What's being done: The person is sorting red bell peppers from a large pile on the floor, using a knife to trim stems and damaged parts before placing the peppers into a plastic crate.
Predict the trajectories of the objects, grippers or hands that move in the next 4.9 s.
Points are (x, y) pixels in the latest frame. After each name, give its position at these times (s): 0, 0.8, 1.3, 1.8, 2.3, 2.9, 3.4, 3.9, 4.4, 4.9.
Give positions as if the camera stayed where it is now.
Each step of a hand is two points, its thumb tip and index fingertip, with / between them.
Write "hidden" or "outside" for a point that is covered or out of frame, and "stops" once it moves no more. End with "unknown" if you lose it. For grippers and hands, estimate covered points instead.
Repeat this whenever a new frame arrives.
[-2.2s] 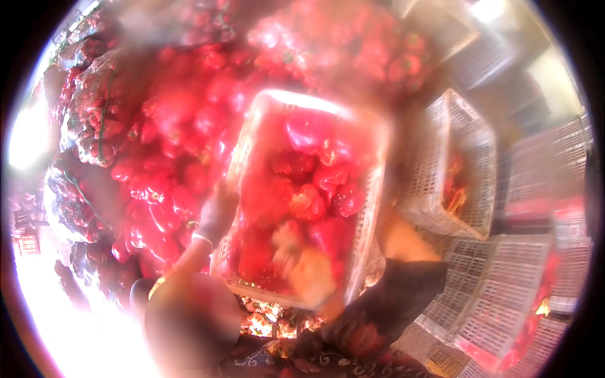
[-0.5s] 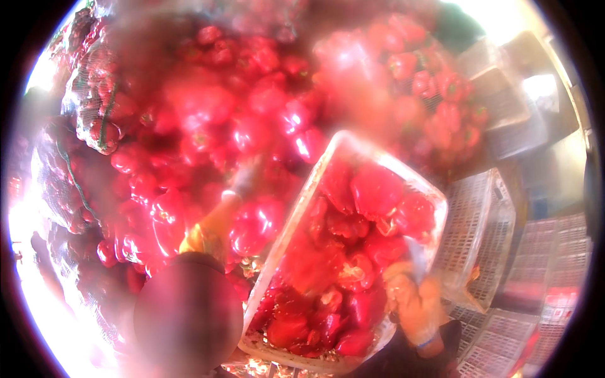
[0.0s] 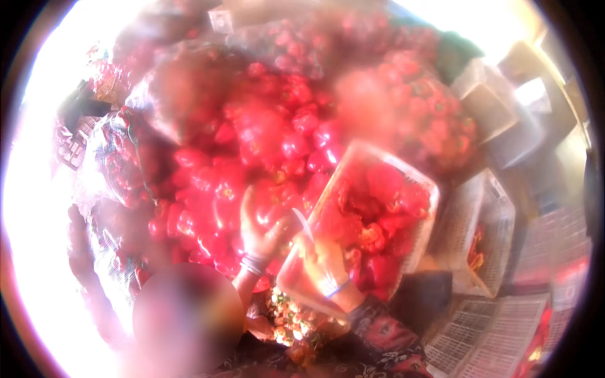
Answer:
white plastic crate of peppers: (364, 227) (364, 227) (364, 227) (364, 227) (364, 227) (365, 244) (359, 244) (348, 252) (357, 231) (357, 229)
small knife: (304, 227) (312, 278) (324, 255) (382, 275) (388, 273) (362, 275) (339, 276) hidden hidden hidden
red bell pepper: (269, 208) (286, 277) (289, 269) (356, 258) (364, 270) hidden hidden hidden hidden hidden
left hand: (287, 221)/(249, 190) (294, 290)/(271, 262) (289, 277)/(286, 254) (346, 263)/(345, 257) (354, 275)/(352, 259) (300, 267)/(304, 249) (328, 298)/(319, 266) (235, 260)/(235, 260) (294, 230)/(295, 217) (287, 222)/(280, 216)
right hand: (299, 240)/(299, 242) (297, 297)/(307, 262) (315, 274)/(309, 266) (366, 282)/(381, 265) (368, 284)/(370, 277) (410, 228)/(420, 215) (334, 296)/(329, 292) (380, 255)/(379, 248) (381, 258)/(382, 248) (377, 251)/(376, 246)

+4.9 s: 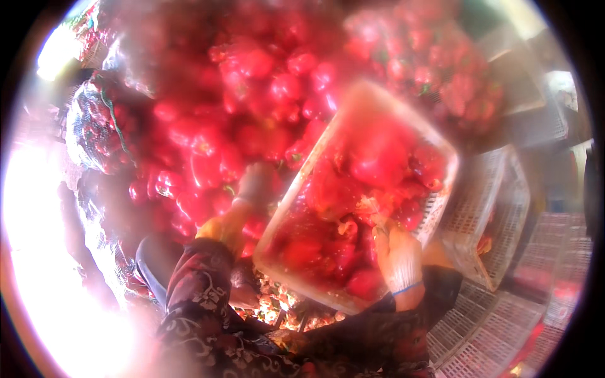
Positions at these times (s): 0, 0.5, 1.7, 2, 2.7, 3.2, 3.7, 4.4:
small knife: hidden hidden (327, 231) (322, 220) (323, 236) (323, 252) (317, 259) (375, 251)
red bell pepper: hidden (248, 252) (283, 232) (267, 234) hidden hidden hidden hidden
red bell pepper: hidden hidden hidden hidden (242, 234) (301, 252) (295, 252) (319, 220)
left hand: (278, 178)/(271, 171) (265, 261)/(246, 228) (258, 202)/(265, 203) (235, 206)/(249, 208) (220, 196)/(235, 191) (278, 220)/(289, 227) (270, 224)/(284, 229) (310, 202)/(320, 200)
right hand: (380, 230)/(380, 221) (279, 235)/(283, 231) (303, 237)/(301, 239) (300, 218)/(298, 218) (293, 294)/(296, 283) (310, 267)/(307, 258) (295, 271)/(286, 263) (358, 252)/(342, 250)

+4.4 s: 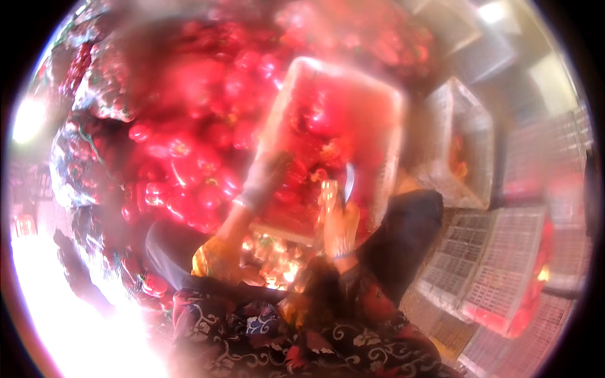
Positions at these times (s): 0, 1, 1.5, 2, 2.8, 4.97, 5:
white plastic crate of peppers: (328, 153) (328, 155) (329, 152) (324, 150) (340, 157) stops
small knife: (349, 184) hidden hidden (304, 156) (311, 184) (352, 200) (352, 199)
red bell pepper: hidden hidden hidden (230, 165) (285, 190) (315, 214) (315, 213)
left hand: (282, 162)/(290, 159) (251, 166)/(244, 159) (275, 144)/(278, 129) (238, 182)/(209, 143) (293, 214)/(276, 193) (292, 220)/(302, 205) (292, 219)/(303, 207)
right hand: (333, 188)/(321, 193) (285, 172)/(294, 178) (283, 177)/(291, 179) (287, 159)/(290, 154) (293, 205)/(294, 184) (330, 219)/(325, 205) (332, 218)/(327, 205)

